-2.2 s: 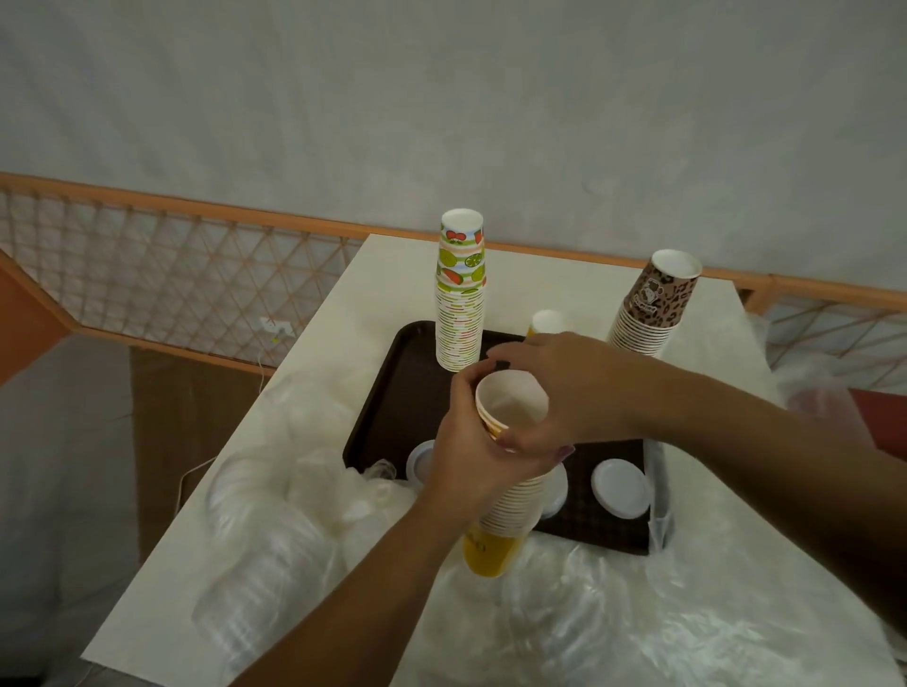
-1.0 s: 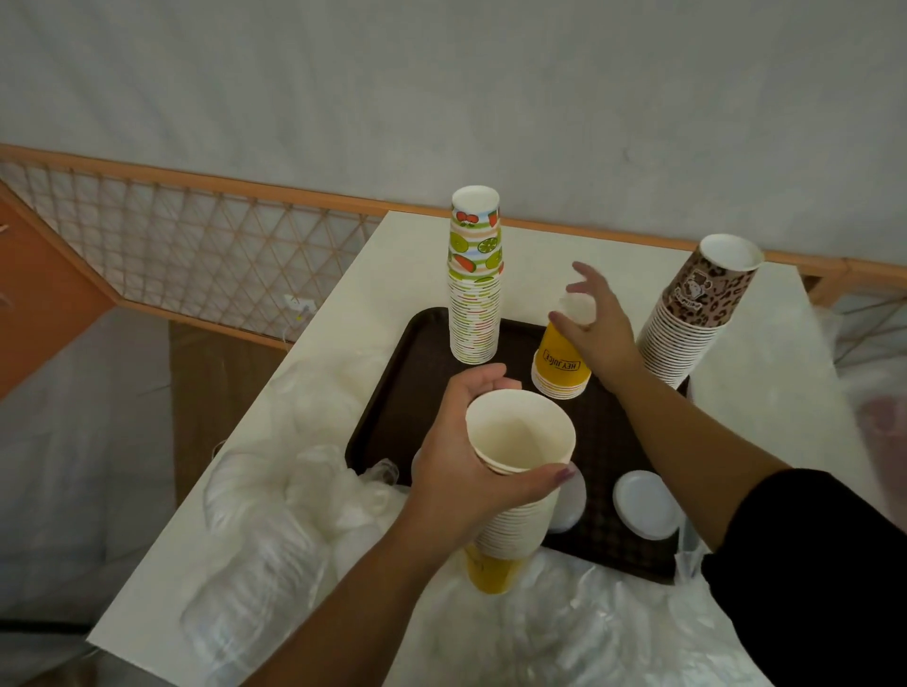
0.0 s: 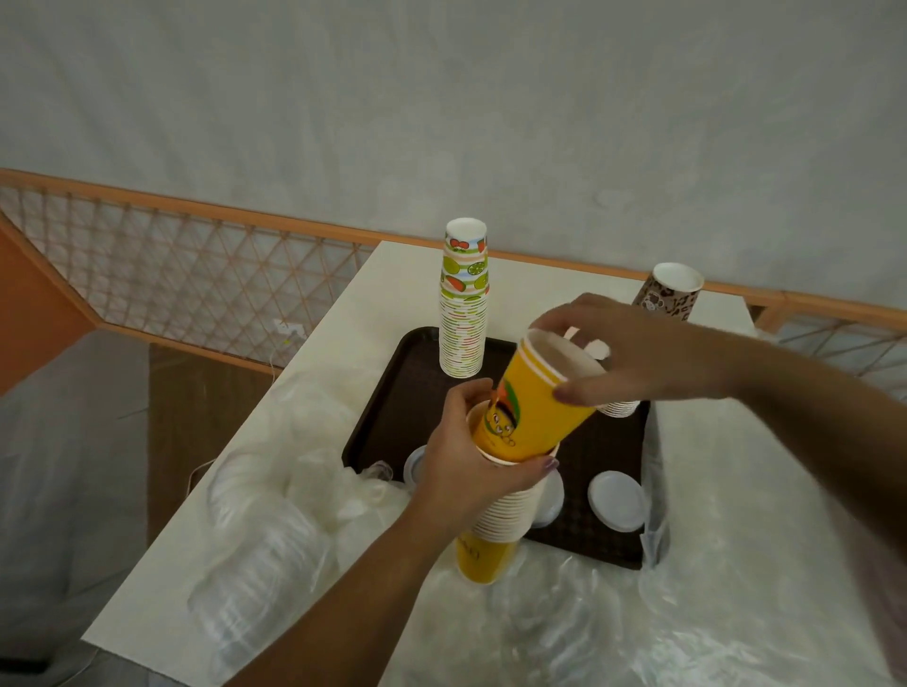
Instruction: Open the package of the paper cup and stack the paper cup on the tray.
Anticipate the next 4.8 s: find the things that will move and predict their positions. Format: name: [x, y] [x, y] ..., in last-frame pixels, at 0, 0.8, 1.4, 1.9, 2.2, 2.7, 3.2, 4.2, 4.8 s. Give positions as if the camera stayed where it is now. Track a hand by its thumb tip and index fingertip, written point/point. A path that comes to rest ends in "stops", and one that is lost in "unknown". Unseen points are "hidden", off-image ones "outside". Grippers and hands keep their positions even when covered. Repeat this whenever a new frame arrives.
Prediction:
stack of yellow paper cups: [499, 510] [501, 481] [501, 491] [498, 512] [500, 501] [500, 487] [500, 490] [500, 507] [500, 492]
yellow paper cup: [539, 397] [557, 293] [553, 333] [553, 333] [553, 333] [553, 333] hidden hidden hidden
yellow paper cup: hidden hidden hidden [516, 414] [560, 394] [565, 288] [549, 343] [555, 335] hidden
yellow paper cup: hidden hidden hidden hidden hidden hidden hidden [567, 404] [553, 329]
right hand: [545, 395]/[519, 334] [534, 330]/[562, 295] [500, 340]/[505, 302] [501, 417]/[485, 353] [597, 431]/[559, 359] [533, 319]/[569, 285] [530, 326]/[558, 275] [603, 442]/[558, 366] [541, 298]/[579, 268]

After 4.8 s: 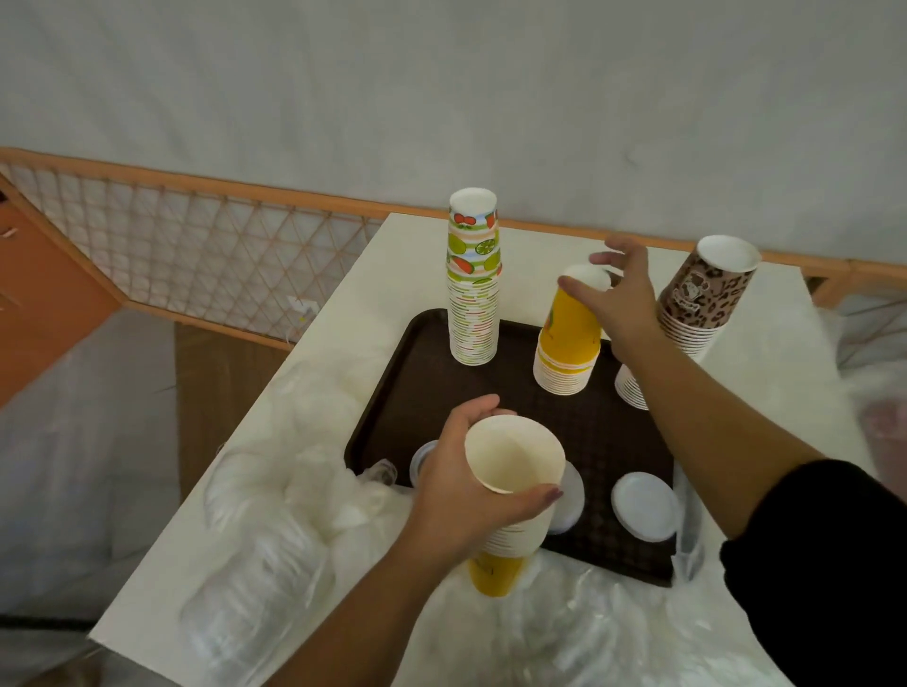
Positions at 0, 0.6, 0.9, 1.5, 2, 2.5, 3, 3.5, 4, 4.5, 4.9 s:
stack of yellow paper cups: [507, 513] [508, 521] [507, 546] [508, 527] [510, 513] [509, 516] [511, 547] [511, 534] [512, 518] [512, 516] [512, 547]
yellow paper cup: hidden hidden [511, 470] [584, 433] [599, 254] [571, 318] [578, 332] [578, 332] [578, 332] hidden hidden
yellow paper cup: hidden hidden hidden hidden hidden hidden [520, 467] [577, 432] [601, 251] [575, 310] [578, 314]
left hand: [556, 494]/[498, 393] [562, 504]/[492, 389] [572, 506]/[495, 386] [565, 492]/[504, 398] [560, 487]/[500, 390] [565, 500]/[504, 392] [578, 516]/[511, 398] [564, 493]/[507, 416] [565, 502]/[512, 412] [567, 509]/[512, 409] [575, 506]/[513, 397]
right hand: [560, 279]/[606, 242] [493, 391]/[501, 334] [481, 489]/[488, 414] [628, 499]/[565, 406] [568, 274]/[612, 230] [543, 300]/[573, 238] [487, 500]/[486, 412] [618, 481]/[568, 392] [563, 265]/[620, 218] [558, 284]/[586, 230] [485, 498]/[486, 415]

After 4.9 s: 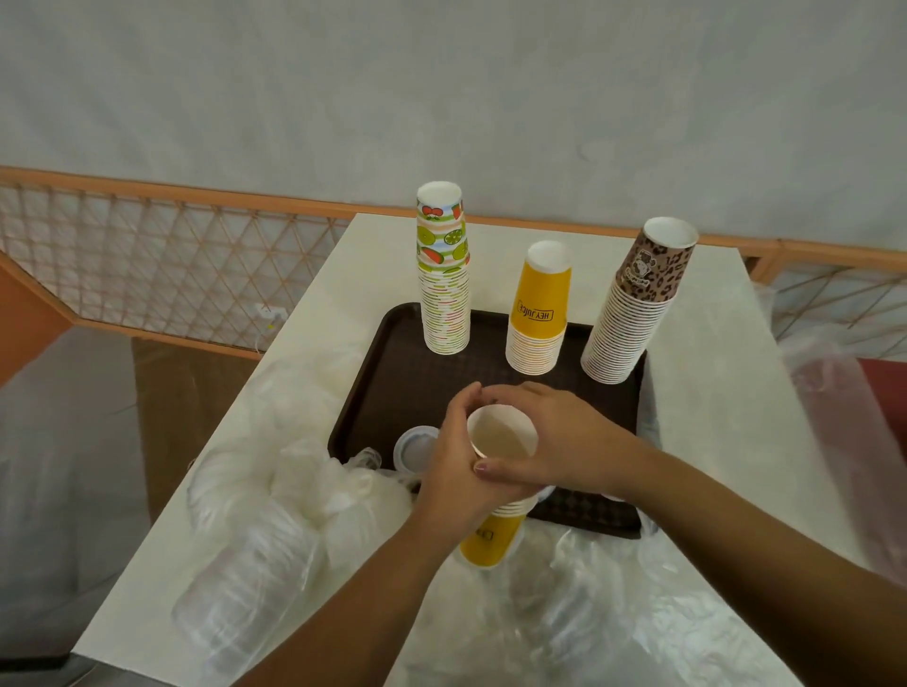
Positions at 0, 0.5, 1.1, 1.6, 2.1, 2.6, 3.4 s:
stack of yellow paper cups: [496, 510] [496, 505] [499, 486] [500, 476] [500, 454] [487, 459] [492, 471]
short stack of yellow paper cups: [531, 358] [531, 358] [531, 358] [515, 308] [495, 294] [493, 298] [506, 335]
yellow paper cup: [541, 290] [541, 290] [541, 290] [541, 290] [541, 290] [483, 238] [516, 281]
pair of nested yellow paper cups: [502, 438] [567, 416] [580, 209] [524, 232] [543, 187] stops
left hand: [551, 467]/[488, 374] [544, 465]/[494, 397] [548, 465]/[490, 386] [546, 474]/[494, 392] [548, 455]/[507, 377] [489, 403]/[479, 403] [501, 412]/[488, 401]
right hand: [468, 465]/[464, 390] [582, 389]/[558, 333] [533, 248]/[576, 203] [504, 272]/[536, 243] [506, 276]/[515, 260] [470, 277]/[506, 275] [489, 354]/[526, 297]

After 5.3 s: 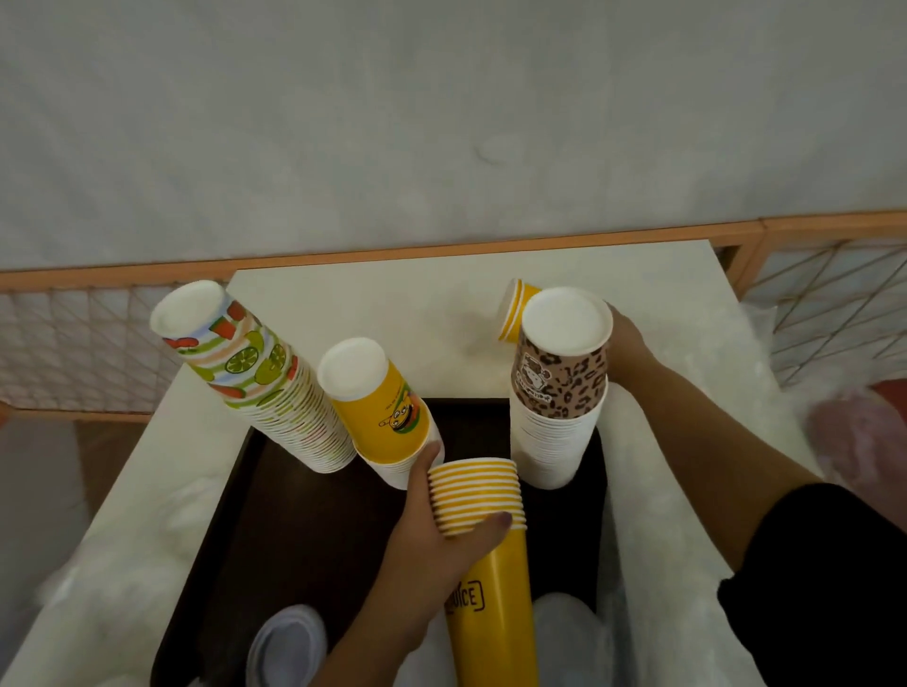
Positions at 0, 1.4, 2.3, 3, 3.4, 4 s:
stack of yellow paper cups: [486, 578] outside outside outside outside outside
pair of nested yellow paper cups: [527, 312] [328, 430] [261, 475] [261, 475] [261, 475] hidden
yellow paper cup: hidden hidden outside hidden outside [183, 495]
left hand: [510, 511]/[443, 431] [287, 641]/[224, 528] [345, 682]/[295, 542] outside/[298, 589] outside/[239, 584] [292, 646]/[259, 535]
right hand: [562, 337]/[569, 301] [328, 402]/[314, 323] [216, 611]/[271, 519] [331, 605]/[317, 500] [375, 646]/[338, 495] [315, 360]/[357, 275]

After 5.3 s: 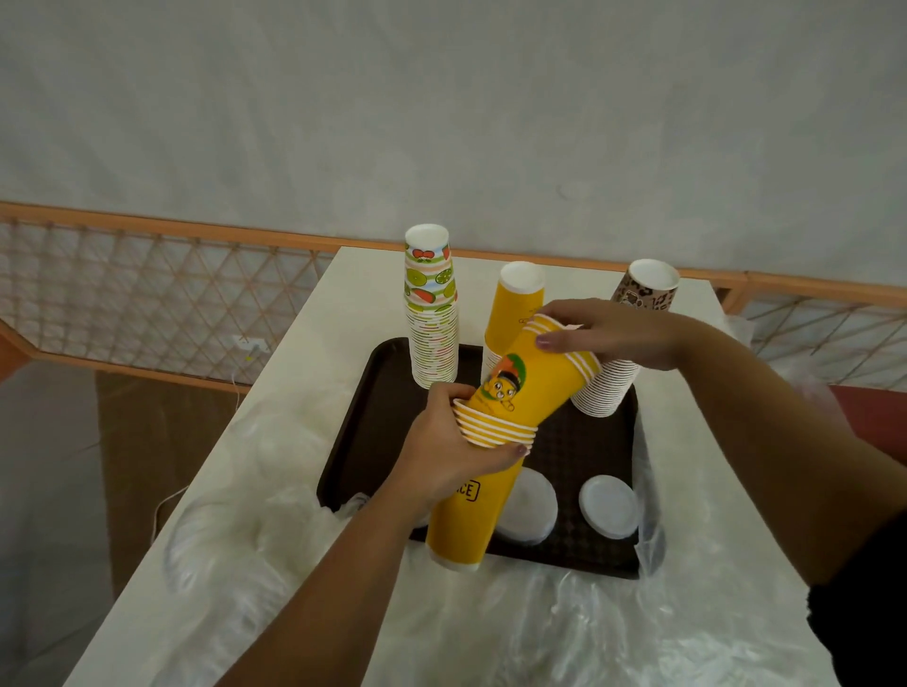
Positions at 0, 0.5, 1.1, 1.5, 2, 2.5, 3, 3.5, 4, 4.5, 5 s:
stack of yellow paper cups: [475, 490] [479, 500] [469, 492] [468, 485] [455, 478] [456, 492] [473, 503] [486, 498] [478, 485] [464, 491] [454, 503]
yellow paper cup: [536, 374] [527, 393] [480, 400] [490, 356] [528, 250] [508, 304] [527, 305] [527, 305] [527, 305] hidden hidden
yellow paper cup: hidden hidden hidden hidden hidden hidden [478, 424] [508, 376] [547, 220] [513, 301] [515, 307]
left hand: [524, 445]/[480, 385] [533, 465]/[504, 363] [511, 436]/[456, 378] [508, 425]/[456, 367] [486, 428]/[437, 375] [486, 444]/[435, 392] [513, 451]/[457, 389] [524, 437]/[475, 374] [511, 436]/[464, 367] [502, 448]/[457, 377] [499, 454]/[455, 383]
right hand: [537, 340]/[518, 324] [507, 370]/[483, 350] [476, 392]/[470, 379] [515, 384]/[461, 331] [500, 272]/[545, 234] [495, 286]/[515, 246] [461, 428]/[460, 418] [528, 367]/[485, 314] [502, 253]/[553, 205] [507, 257]/[510, 232] [447, 437]/[439, 429]

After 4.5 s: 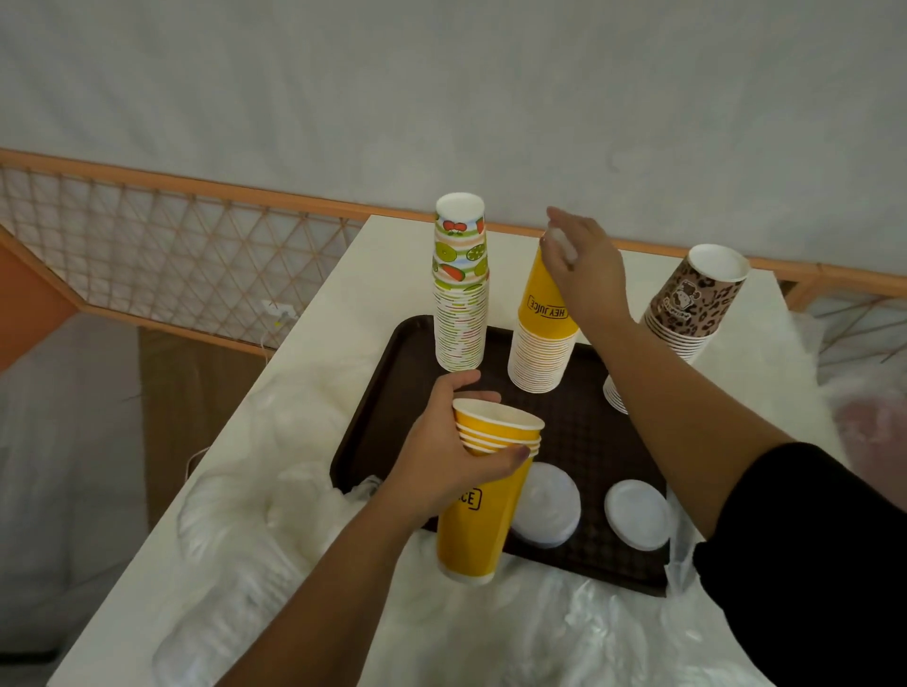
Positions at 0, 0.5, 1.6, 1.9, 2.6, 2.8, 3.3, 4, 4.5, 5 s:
stack of yellow paper cups: [480, 493] [469, 502] [483, 499] [470, 501] [610, 343] [636, 209] [567, 257] [561, 270] stops
yellow paper cup: hidden [481, 422] [583, 197] [562, 274] [574, 251] [574, 251] hidden hidden hidden hidden
clear plastic sleeve of lids: [235, 606] [235, 606] [235, 606] [235, 606] [235, 606] [235, 606] [235, 606] [235, 606] [235, 606] [272, 598]
left hand: [526, 448]/[482, 366] [522, 455]/[479, 372] [521, 431]/[481, 353] [502, 435]/[464, 361] [530, 282]/[547, 287] [556, 219]/[548, 199] [576, 279]/[542, 232] [497, 362]/[472, 307] [297, 577]/[248, 500] [309, 608]/[257, 518]
right hand: [548, 235]/[553, 206] [466, 432]/[458, 421] [538, 229]/[604, 173] [525, 301]/[578, 260] [558, 385]/[627, 291] [578, 243]/[665, 177] [544, 231]/[575, 183] [526, 296]/[563, 244] [325, 557]/[344, 480] [341, 595]/[363, 498]

